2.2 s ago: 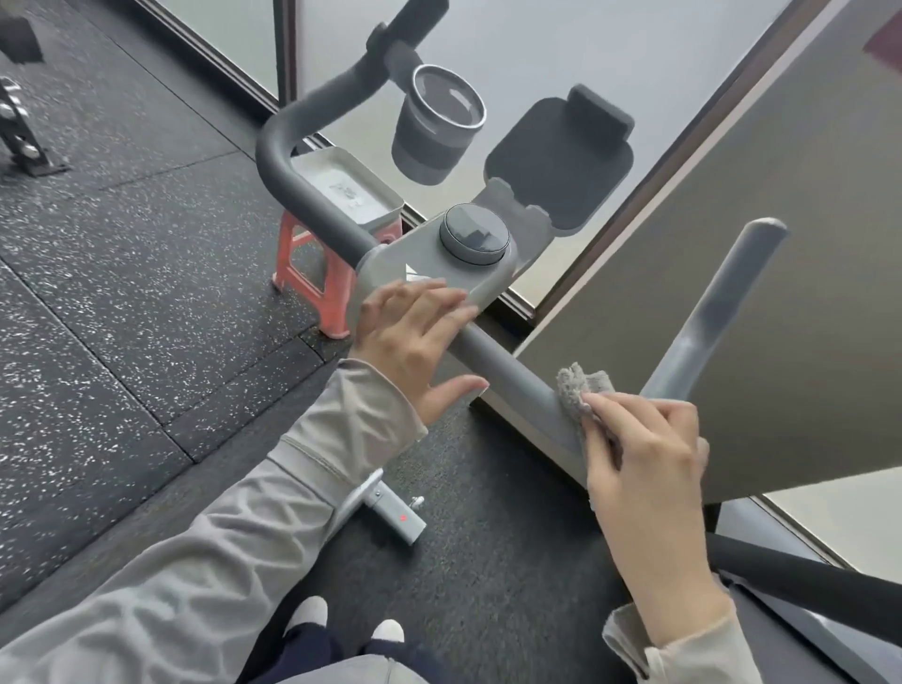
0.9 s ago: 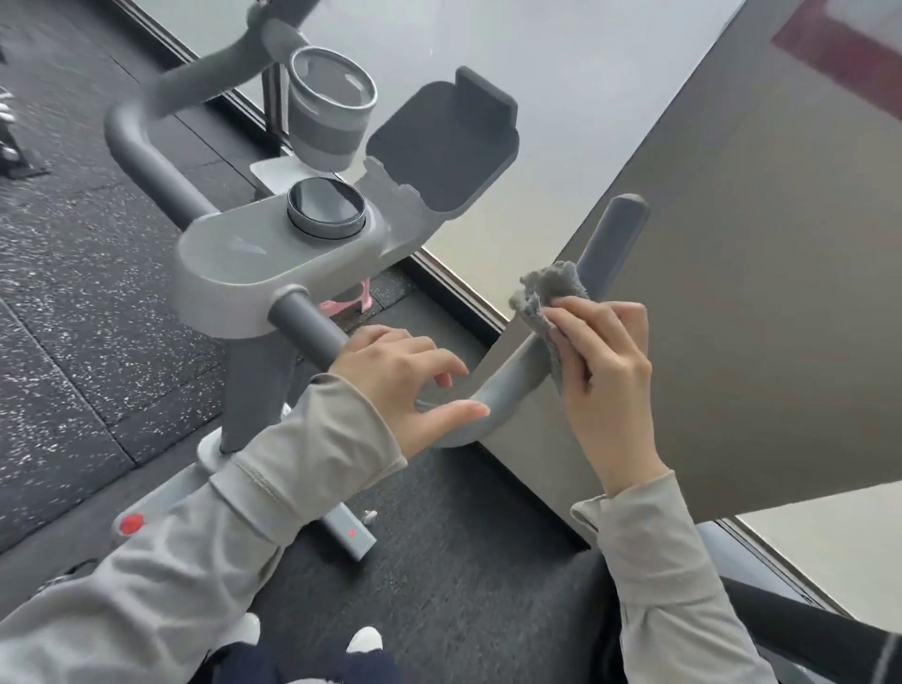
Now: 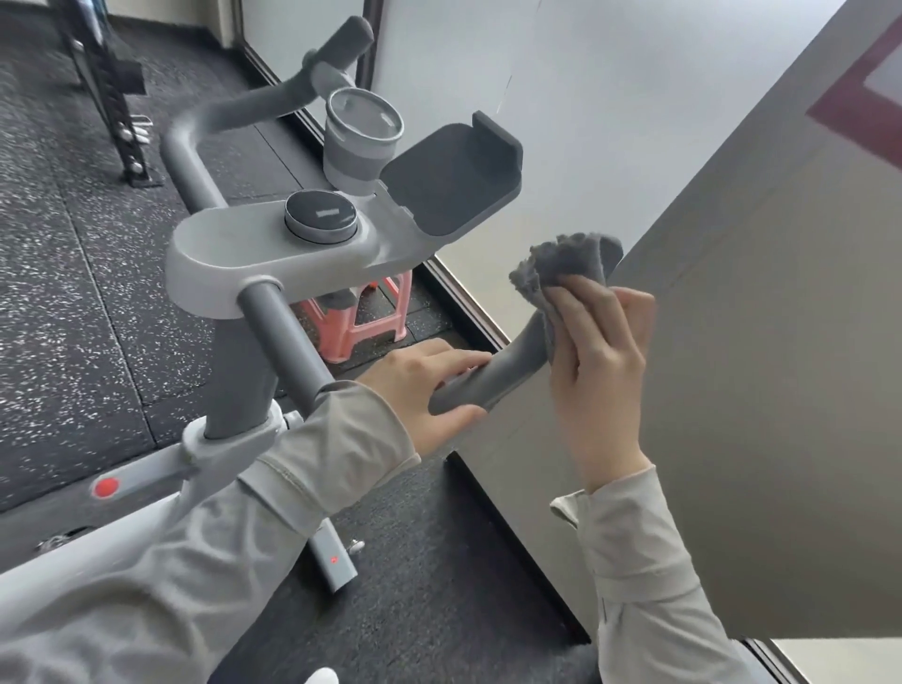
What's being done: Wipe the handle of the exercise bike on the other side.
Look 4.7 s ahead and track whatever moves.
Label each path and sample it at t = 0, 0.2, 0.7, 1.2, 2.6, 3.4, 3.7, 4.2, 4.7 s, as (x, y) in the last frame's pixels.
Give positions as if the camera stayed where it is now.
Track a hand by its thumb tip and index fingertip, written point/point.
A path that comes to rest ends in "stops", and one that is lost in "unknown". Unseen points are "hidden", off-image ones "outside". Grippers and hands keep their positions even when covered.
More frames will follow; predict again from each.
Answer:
small gray towel: (561, 268) (574, 229) (615, 236) (638, 243) (605, 283) (517, 393) (475, 425) (348, 457) (292, 432)
left hand: (489, 409)/(493, 351) (487, 409)/(493, 350) (489, 409)/(495, 352) (517, 386)/(510, 329) (548, 350)/(567, 256) (439, 449)/(460, 379) (378, 474)/(428, 396) (274, 386)/(326, 339) (257, 339)/(291, 305)
right hand: (559, 302)/(551, 285) (575, 254)/(565, 247) (624, 213)/(607, 214) (653, 223)/(643, 202) (629, 261)/(613, 251) (544, 362)/(536, 349) (503, 398)/(490, 379) (375, 454)/(391, 427) (312, 420)/(345, 424)

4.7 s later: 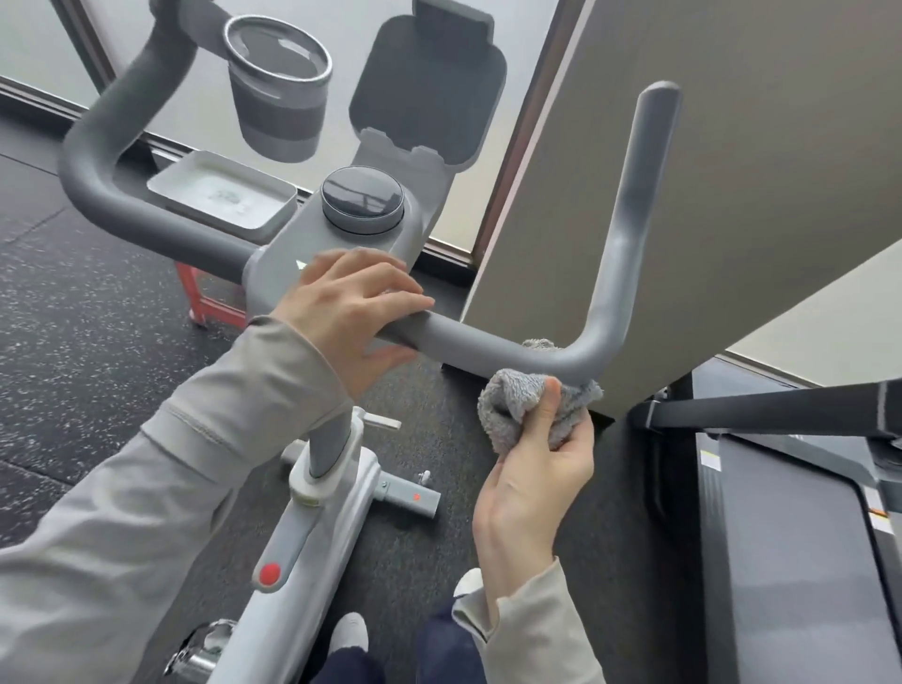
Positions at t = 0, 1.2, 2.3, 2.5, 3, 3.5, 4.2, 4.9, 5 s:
small gray towel: (524, 405) (494, 415) (432, 310) (472, 333) (462, 324) (556, 349) (569, 248) (581, 212) (589, 175)
left hand: (411, 355)/(424, 304) (393, 352)/(400, 299) (403, 347)/(385, 266) (401, 347)/(385, 266) (402, 345)/(396, 271) (537, 349)/(500, 309) (538, 346)/(493, 334) (640, 334)/(589, 306) (642, 333)/(592, 288)
right hand: (557, 383)/(551, 372) (512, 380)/(520, 375) (401, 285)/(392, 278) (438, 306)/(434, 312) (430, 297)/(418, 294) (541, 335)/(526, 335) (588, 247)/(572, 241) (605, 189)/(585, 199) (612, 153)/(590, 157)

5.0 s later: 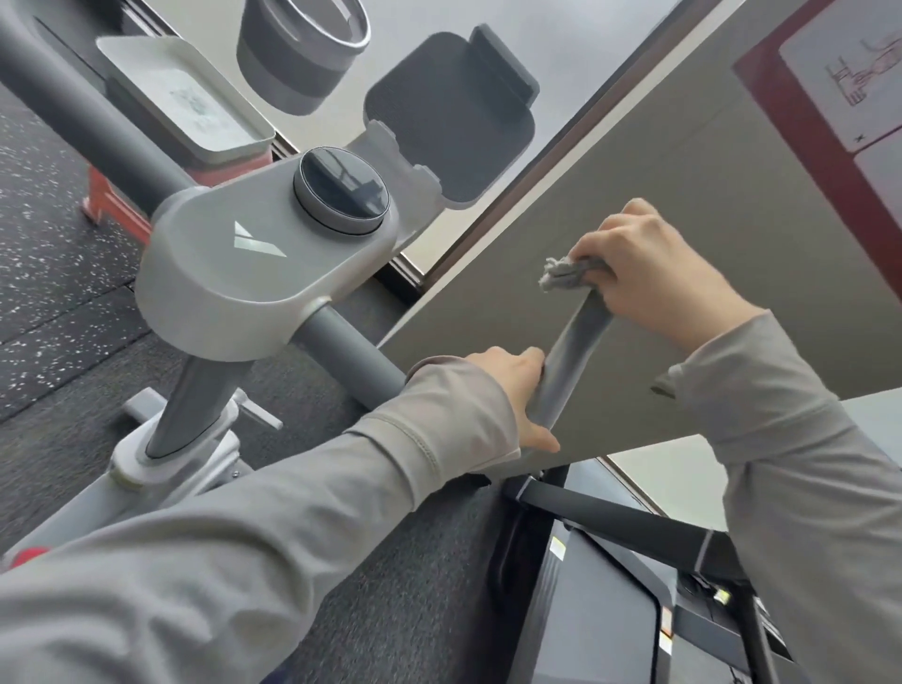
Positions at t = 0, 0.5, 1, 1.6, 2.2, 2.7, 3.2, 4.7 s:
small gray towel: (568, 272) (564, 293) (572, 272) (596, 238) (508, 362) (470, 418) (473, 411) (406, 490)
left hand: (560, 441)/(530, 376) (561, 436)/(533, 367) (561, 434)/(530, 369) (557, 437)/(535, 367) (448, 445)/(448, 370) (434, 443)/(411, 365) (355, 417)/(346, 333) (345, 425)/(375, 347)
right hand: (595, 263)/(575, 257) (559, 285)/(559, 279) (568, 271)/(573, 258) (601, 227)/(599, 214) (508, 344)/(509, 342) (439, 373)/(435, 379) (457, 389)/(446, 389) (444, 489)/(462, 495)

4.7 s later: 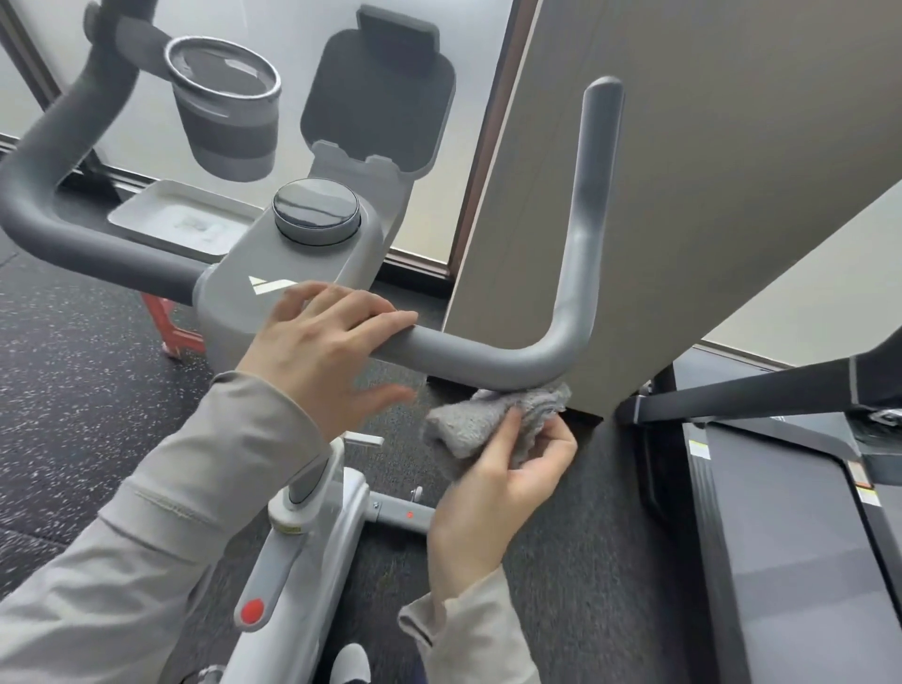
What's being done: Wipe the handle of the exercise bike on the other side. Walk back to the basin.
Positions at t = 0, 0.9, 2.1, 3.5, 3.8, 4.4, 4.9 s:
small gray towel: (486, 423) (411, 401) (475, 458) outside hidden hidden hidden
left hand: (409, 392)/(404, 320) (355, 372)/(381, 322) (397, 497)/(371, 446) outside outside unknown
right hand: (519, 409)/(535, 405) (439, 385)/(451, 396) (473, 448)/(473, 429) unknown

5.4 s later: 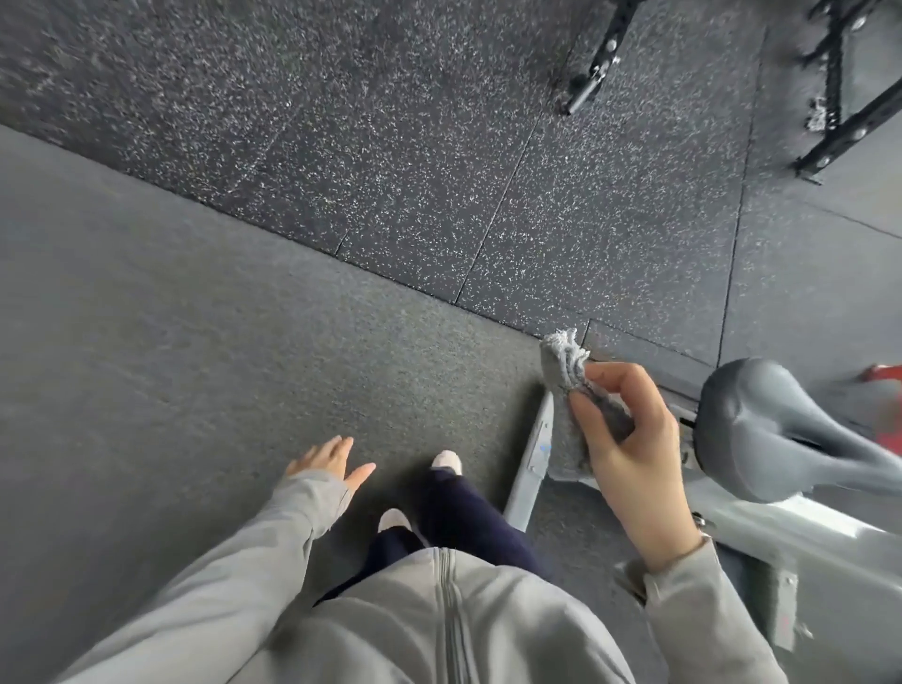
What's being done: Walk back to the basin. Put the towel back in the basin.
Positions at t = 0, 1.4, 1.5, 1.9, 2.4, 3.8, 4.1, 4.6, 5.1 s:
small gray towel: (572, 406) (850, 84) (862, 73) outside outside outside outside outside outside
left hand: (370, 460)/(347, 432) (627, 156)/(619, 151) (638, 149)/(628, 145) (684, 144)/(674, 143) (852, 148)/(841, 146) outside outside outside outside
right hand: (574, 394)/(584, 383) (849, 88)/(869, 68) (864, 76)/(884, 58) outside outside outside outside outside outside

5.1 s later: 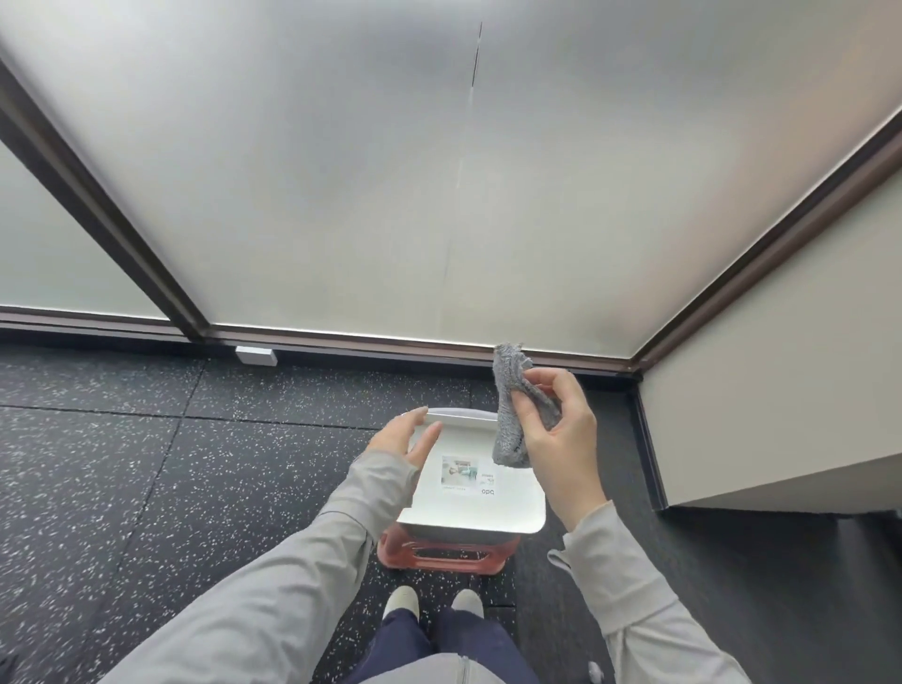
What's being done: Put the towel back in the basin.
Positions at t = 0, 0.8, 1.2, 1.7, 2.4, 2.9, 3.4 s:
small gray towel: (516, 406) (519, 378) (528, 394) (521, 402) (470, 466) (462, 472) (461, 472)
left hand: (439, 422)/(428, 404) (515, 371)/(509, 359) (504, 382)/(519, 366) (480, 373)/(483, 382) (443, 450)/(447, 447) (440, 454)/(435, 454) (457, 486)/(448, 448)
right hand: (515, 393)/(520, 379) (561, 353)/(560, 346) (582, 364)/(529, 371) (553, 373)/(544, 376) (492, 446)/(487, 442) (483, 456)/(485, 451) (467, 487)/(479, 450)

